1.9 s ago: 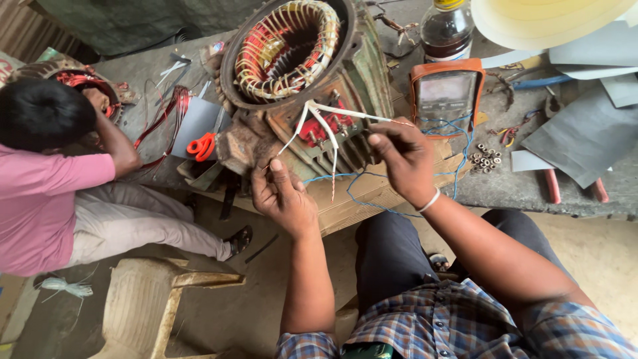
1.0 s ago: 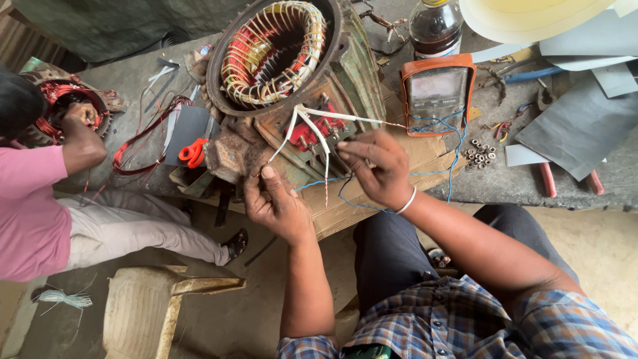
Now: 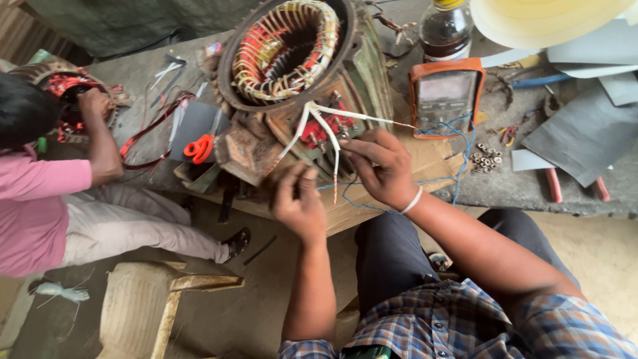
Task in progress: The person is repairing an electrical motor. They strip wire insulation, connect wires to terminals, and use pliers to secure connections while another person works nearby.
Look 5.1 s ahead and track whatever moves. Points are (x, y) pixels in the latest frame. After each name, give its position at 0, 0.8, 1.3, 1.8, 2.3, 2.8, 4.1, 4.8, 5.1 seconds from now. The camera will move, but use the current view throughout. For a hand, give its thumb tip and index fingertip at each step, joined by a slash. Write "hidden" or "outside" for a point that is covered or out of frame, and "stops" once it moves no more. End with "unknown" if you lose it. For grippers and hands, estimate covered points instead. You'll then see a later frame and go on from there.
thin blue test wire: (441, 177) (446, 176) (447, 175) (464, 164) (443, 161) (410, 158) (419, 147) stops
white sleeved lead wire: (359, 116) (359, 116) (359, 116) (359, 116) (359, 116) hidden hidden (344, 117) (337, 114)
left hand: (311, 168)/(304, 163) (342, 181)/(330, 179) (339, 181)/(331, 180) (395, 199)/(388, 192) (358, 205)/(359, 198) (376, 141)/(396, 118) (352, 131)/(334, 109) (337, 133)/(337, 119) (330, 111)/(330, 114)
right hand: (348, 152)/(346, 141) (357, 140)/(357, 129) (353, 143)/(352, 130) (387, 209)/(376, 184) (502, 83)/(542, 51) (431, 136)/(440, 109) (361, 134)/(358, 142) (367, 136)/(345, 129) (353, 134)/(356, 118)

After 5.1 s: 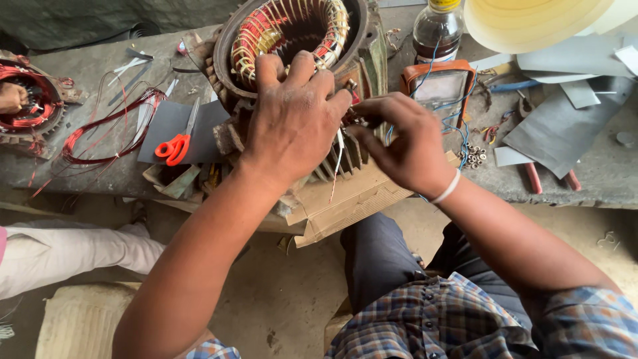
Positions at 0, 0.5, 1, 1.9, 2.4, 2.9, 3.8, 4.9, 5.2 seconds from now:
electric motor stator housing: (297, 68) (297, 68) (297, 68) (297, 68) (297, 68) (297, 68) (297, 68) (311, 88) (300, 89)
red-handled pliers: (550, 177) (550, 177) (550, 177) (550, 177) (550, 177) (550, 177) (550, 177) (563, 146) (591, 178)
white sleeved lead wire: (340, 109) (329, 104) (337, 102) (336, 105) (328, 105) (326, 107) (347, 97) stops
large dark gray insulation sheet: (563, 130) (563, 130) (563, 130) (563, 130) (563, 130) (563, 130) (582, 69) (550, 99) (550, 99)
left hand: (337, 104)/(335, 108) (337, 110)/(336, 94) (335, 101)/(339, 94) (336, 114)/(337, 94) (337, 109)/(338, 89) (331, 113)/(331, 106) (260, 237)/(259, 213) (120, 9)/outside outside
right hand: (358, 128)/(361, 112) (343, 119)/(355, 109) (349, 108)/(362, 101) (360, 114)/(351, 98) (365, 130)/(354, 103) (359, 151)/(356, 119) (569, 104)/(561, 95) (568, 156)/(564, 138) (612, 214)/(579, 197)

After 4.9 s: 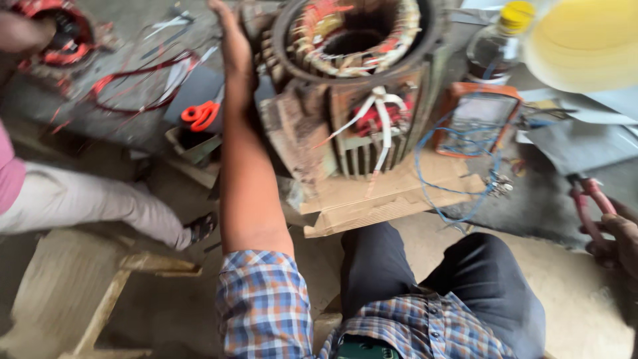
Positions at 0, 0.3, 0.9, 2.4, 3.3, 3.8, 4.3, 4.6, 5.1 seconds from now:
electric motor stator housing: (354, 85) (342, 83) stops
red-handled pliers: (590, 194) (617, 231) (597, 187) (486, 151) (525, 131) (514, 134) (506, 138) (505, 138) (500, 146)
white sleeved lead wire: (395, 100) (395, 100) (395, 100) hidden (423, 87) stops
left hand: outside outside (281, 29)/outside (432, 85)/(427, 82) (432, 95)/(432, 76) (433, 90)/(432, 80) (431, 91)/(425, 88) stops
right hand: (591, 205)/(590, 187) (626, 271)/(595, 247) (608, 223)/(576, 202) (493, 186)/(501, 138) (508, 156)/(504, 111) (510, 151)/(508, 114) (536, 153)/(528, 117) (519, 147)/(529, 117) (527, 162)/(547, 115)

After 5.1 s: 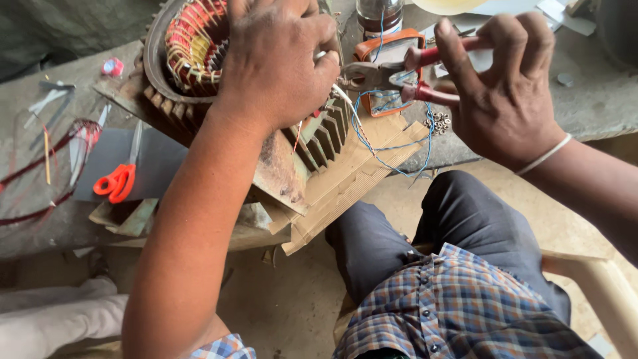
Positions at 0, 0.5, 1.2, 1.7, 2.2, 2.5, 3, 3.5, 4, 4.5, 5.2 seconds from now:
red-handled pliers: (411, 77) (457, 83) (409, 64) (408, 72) (402, 91) (399, 93) (402, 104) (492, 100) (514, 88) stops
white sleeved lead wire: (349, 104) (349, 104) (349, 104) (349, 104) (349, 104) (349, 104) (349, 104) (349, 104) (348, 110) (322, 92) (318, 98)
left hand: (328, 54)/(324, 52) (334, 61)/(324, 52) (332, 64)/(324, 49) (334, 63)/(322, 57) (332, 58)/(323, 54) (335, 62)/(323, 57) (325, 74)/(317, 58) (321, 87)/(339, 75) (341, 115)/(329, 109) (318, 99)/(311, 89) (313, 96)/(304, 96)
right hand: (447, 86)/(442, 34) (464, 133)/(460, 139) (436, 82)/(412, 50) (422, 87)/(403, 45) (421, 120)/(410, 70) (421, 131)/(403, 89) (446, 135)/(435, 135) (500, 134)/(506, 102) (418, 157)/(404, 102) (330, 95)/(340, 92) (315, 107)/(332, 114)

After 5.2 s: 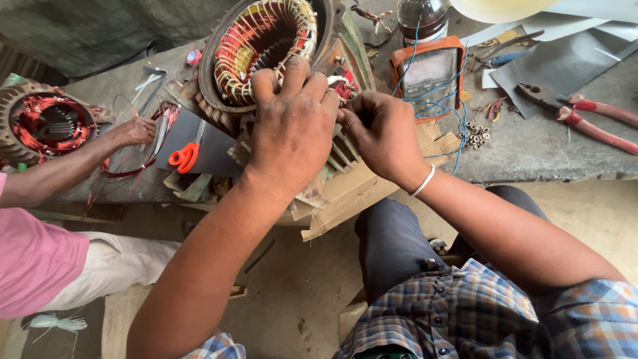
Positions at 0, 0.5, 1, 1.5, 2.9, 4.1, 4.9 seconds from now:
white sleeved lead wire: (339, 108) (344, 103) hidden hidden hidden hidden (323, 96)
left hand: (332, 107)/(326, 106) (330, 105)/(328, 102) (323, 107)/(336, 75) (324, 98)/(330, 72) (329, 90)/(336, 45) (336, 93)/(333, 85) (331, 108)/(328, 103)
right hand: (340, 113)/(356, 121) (357, 111)/(357, 108) (349, 112)/(348, 100) (340, 104)/(353, 91) (357, 94)/(345, 85) (353, 132)/(346, 96) (360, 120)/(339, 111)

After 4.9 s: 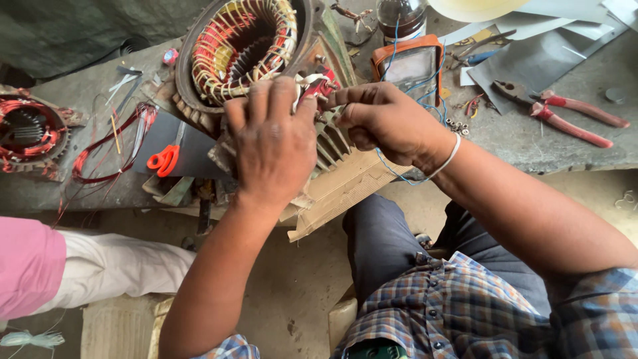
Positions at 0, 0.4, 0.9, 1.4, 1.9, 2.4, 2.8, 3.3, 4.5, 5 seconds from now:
red-handled pliers: (542, 105) (543, 104) (544, 103) (579, 102) (414, 121) (397, 116) (383, 128) (376, 128) (395, 117) (390, 113)
left hand: (312, 107)/(309, 102) (315, 111)/(315, 99) (309, 103)/(312, 94) (325, 79)/(314, 90) (324, 88)/(319, 85) (322, 85)/(324, 82) (310, 100)/(315, 91) (307, 109)/(304, 109) (301, 104)/(311, 98) (305, 105)/(314, 99)
right hand: (342, 119)/(321, 110) (484, 81)/(470, 63) (548, 137)/(559, 90) (577, 144)/(574, 99) (462, 154)/(451, 141) (427, 144)/(427, 127) (427, 141)/(398, 134) (422, 130)/(368, 138) (442, 144)/(409, 81) (453, 123)/(420, 85)

